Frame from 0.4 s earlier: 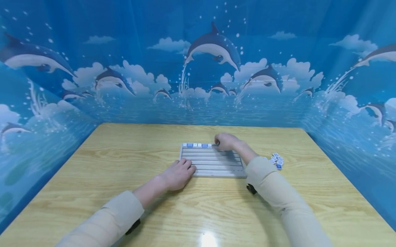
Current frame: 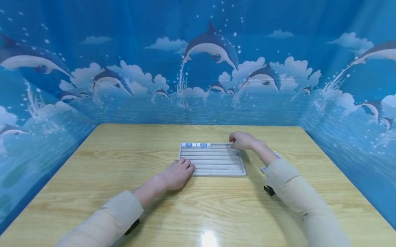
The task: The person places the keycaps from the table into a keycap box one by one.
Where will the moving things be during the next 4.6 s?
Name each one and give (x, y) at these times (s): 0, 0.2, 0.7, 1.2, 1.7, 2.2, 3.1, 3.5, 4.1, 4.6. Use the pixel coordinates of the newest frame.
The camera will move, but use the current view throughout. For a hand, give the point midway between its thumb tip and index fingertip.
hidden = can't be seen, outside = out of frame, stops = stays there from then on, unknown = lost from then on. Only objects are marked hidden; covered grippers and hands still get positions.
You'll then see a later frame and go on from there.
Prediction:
small white keycap: (263, 158) (263, 158) (263, 158) (263, 158) (263, 157) (263, 148) (261, 145) (261, 146) (257, 144) (251, 143)
right hand: (230, 144) (238, 144) (256, 149) (259, 157) (260, 157) (260, 150) (259, 146) (259, 146) (254, 146) (247, 144)

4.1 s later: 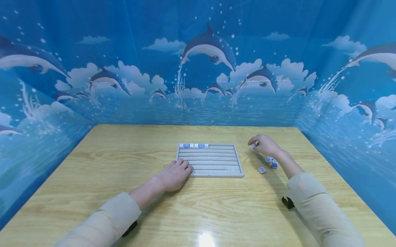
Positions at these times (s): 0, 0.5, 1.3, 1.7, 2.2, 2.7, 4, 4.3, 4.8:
small white keycap: (254, 145) (248, 143) (235, 144) (228, 143) (221, 144) (214, 145) stops
right hand: (251, 146) (245, 144) (234, 144) (225, 143) (219, 144) (214, 145) stops

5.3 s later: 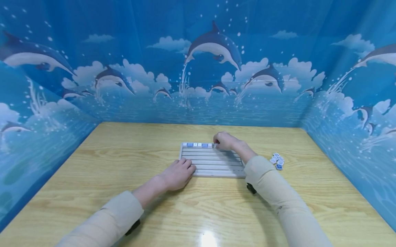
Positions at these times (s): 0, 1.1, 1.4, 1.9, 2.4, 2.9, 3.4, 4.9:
small white keycap: (273, 161) (273, 161) (273, 161) (273, 161) (273, 161) (273, 161) (273, 161) (269, 153)
right hand: (214, 147) (214, 147) (213, 146) (212, 146) (218, 144) (247, 144) (265, 152) (266, 155)

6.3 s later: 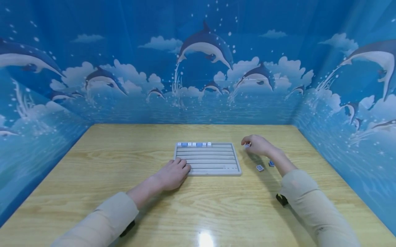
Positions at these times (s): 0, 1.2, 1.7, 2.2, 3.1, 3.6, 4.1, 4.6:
small white keycap: (247, 146) (225, 139) (219, 139) (218, 139) (214, 145) stops
right hand: (244, 147) (222, 141) (215, 140) (217, 139) (216, 146) (215, 146) (213, 145) (212, 145)

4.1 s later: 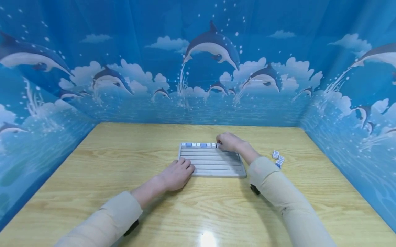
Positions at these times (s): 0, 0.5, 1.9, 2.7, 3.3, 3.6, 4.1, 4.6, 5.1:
small white keycap: (276, 154) (276, 154) (276, 154) (276, 154) (275, 156) (275, 156) (270, 145) (263, 145) (259, 146)
right hand: (217, 146) (217, 146) (253, 145) (274, 153) (274, 152) (275, 153) (270, 149) (262, 146) (257, 146)

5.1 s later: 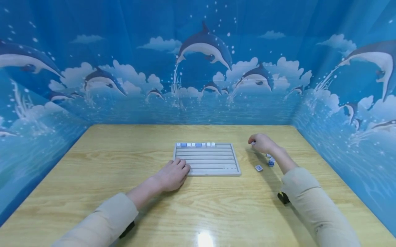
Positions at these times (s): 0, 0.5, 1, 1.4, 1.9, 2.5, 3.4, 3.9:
small white keycap: (253, 144) (245, 144) (237, 143) (230, 142) (222, 143) (220, 145) stops
right hand: (251, 144) (244, 144) (236, 144) (228, 144) (220, 145) stops

